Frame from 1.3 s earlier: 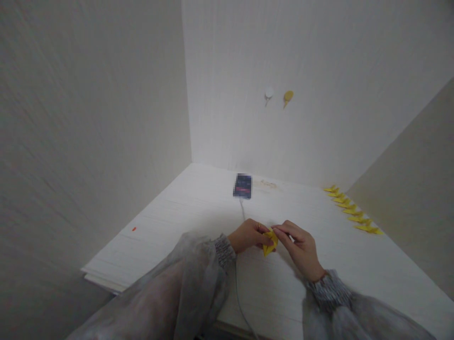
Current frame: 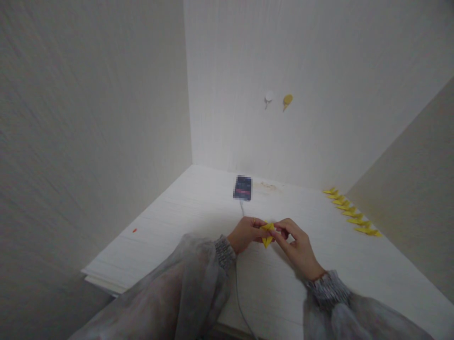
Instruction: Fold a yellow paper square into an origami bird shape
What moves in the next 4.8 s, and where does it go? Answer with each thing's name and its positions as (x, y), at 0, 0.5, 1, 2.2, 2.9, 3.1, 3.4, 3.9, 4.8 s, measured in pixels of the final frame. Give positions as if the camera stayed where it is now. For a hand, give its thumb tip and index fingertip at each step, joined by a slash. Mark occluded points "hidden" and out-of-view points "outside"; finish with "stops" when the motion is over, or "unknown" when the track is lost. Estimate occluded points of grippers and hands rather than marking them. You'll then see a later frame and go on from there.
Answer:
left hand: (274, 234)/(273, 232) (272, 232)/(266, 227) (271, 233)/(265, 228) (272, 229)/(268, 220) (271, 230)/(267, 226) (272, 232)/(268, 225) (272, 233)/(267, 227) (271, 223)/(268, 223) (273, 229)/(263, 218)

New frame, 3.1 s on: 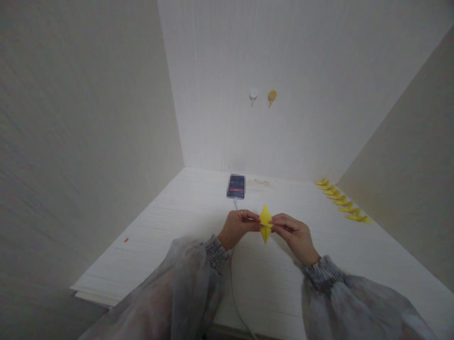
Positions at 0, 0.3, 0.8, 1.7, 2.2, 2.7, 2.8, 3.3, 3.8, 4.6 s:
yellow folded origami paper: (265, 223) (266, 224) (267, 223) (266, 225) (263, 225) (262, 225) (262, 225) (263, 226) (260, 231) (263, 231)

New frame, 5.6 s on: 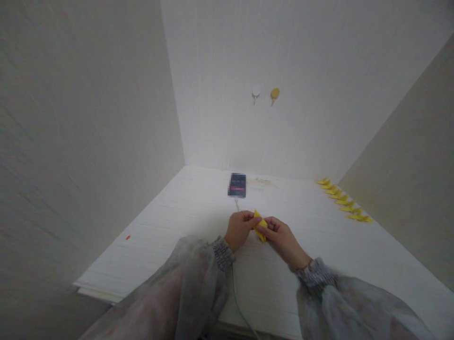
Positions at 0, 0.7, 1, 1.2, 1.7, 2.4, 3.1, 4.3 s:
yellow folded origami paper: (260, 227) (260, 226) (258, 222) (258, 220) (266, 221) (270, 227) (269, 234) (264, 236)
left hand: (261, 219)/(262, 221) (255, 211)/(255, 217) (252, 209)/(253, 215) (251, 208)/(251, 212) (256, 211)/(253, 214) (261, 212)/(264, 212) (258, 236)/(264, 238) (265, 242)/(263, 241)
right hand: (259, 227)/(260, 226) (259, 229)/(260, 233) (261, 230)/(261, 232) (265, 229)/(264, 228) (277, 226)/(277, 220) (281, 232)/(282, 223) (280, 238)/(272, 229) (269, 236)/(268, 242)

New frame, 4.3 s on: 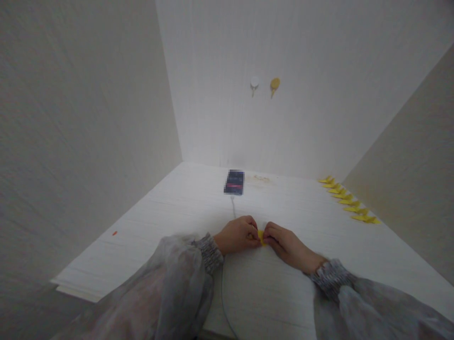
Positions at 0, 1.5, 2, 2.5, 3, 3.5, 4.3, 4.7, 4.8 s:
left hand: (261, 244)/(260, 243) (256, 236)/(256, 240) (254, 235)/(255, 233) (253, 237)/(265, 237) (261, 240)/(264, 242) (260, 241)/(266, 243) (262, 244)/(262, 243) (262, 239)/(262, 240) (262, 241)/(263, 240)
right hand: (266, 238)/(265, 244) (267, 235)/(266, 238) (268, 234)/(265, 235) (268, 238)/(266, 234) (274, 241)/(269, 235) (267, 237)/(267, 233) (271, 241)/(271, 250) (263, 257)/(255, 258) (266, 249)/(256, 249)

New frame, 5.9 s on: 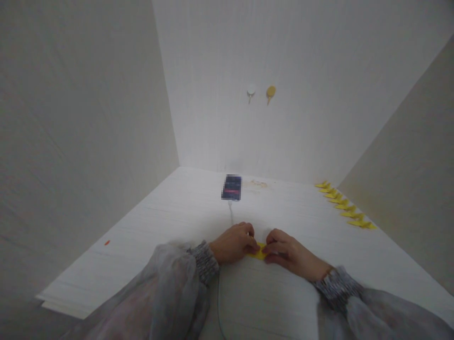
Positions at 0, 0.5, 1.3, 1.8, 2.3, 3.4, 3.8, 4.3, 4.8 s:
right hand: (268, 261)/(262, 255) (265, 253)/(263, 259) (264, 250)/(261, 256) (266, 249)/(259, 252) (265, 248)/(261, 251) (266, 252)/(259, 252) (266, 248)/(262, 251) (270, 245)/(267, 248) (265, 248)/(263, 249)

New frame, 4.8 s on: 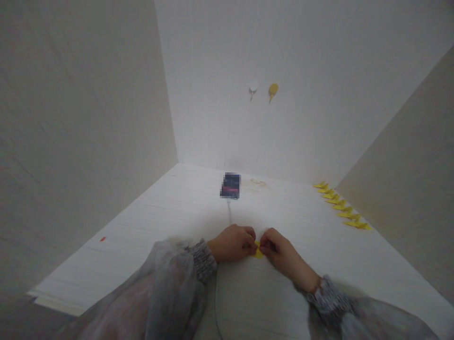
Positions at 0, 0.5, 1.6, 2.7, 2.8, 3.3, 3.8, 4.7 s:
left hand: (256, 252)/(256, 253) (257, 252)/(256, 255) (257, 252)/(259, 252) (255, 255)/(254, 253) (255, 255)/(254, 253) (255, 258)/(254, 255) (263, 258)/(259, 244) (256, 250)/(259, 252)

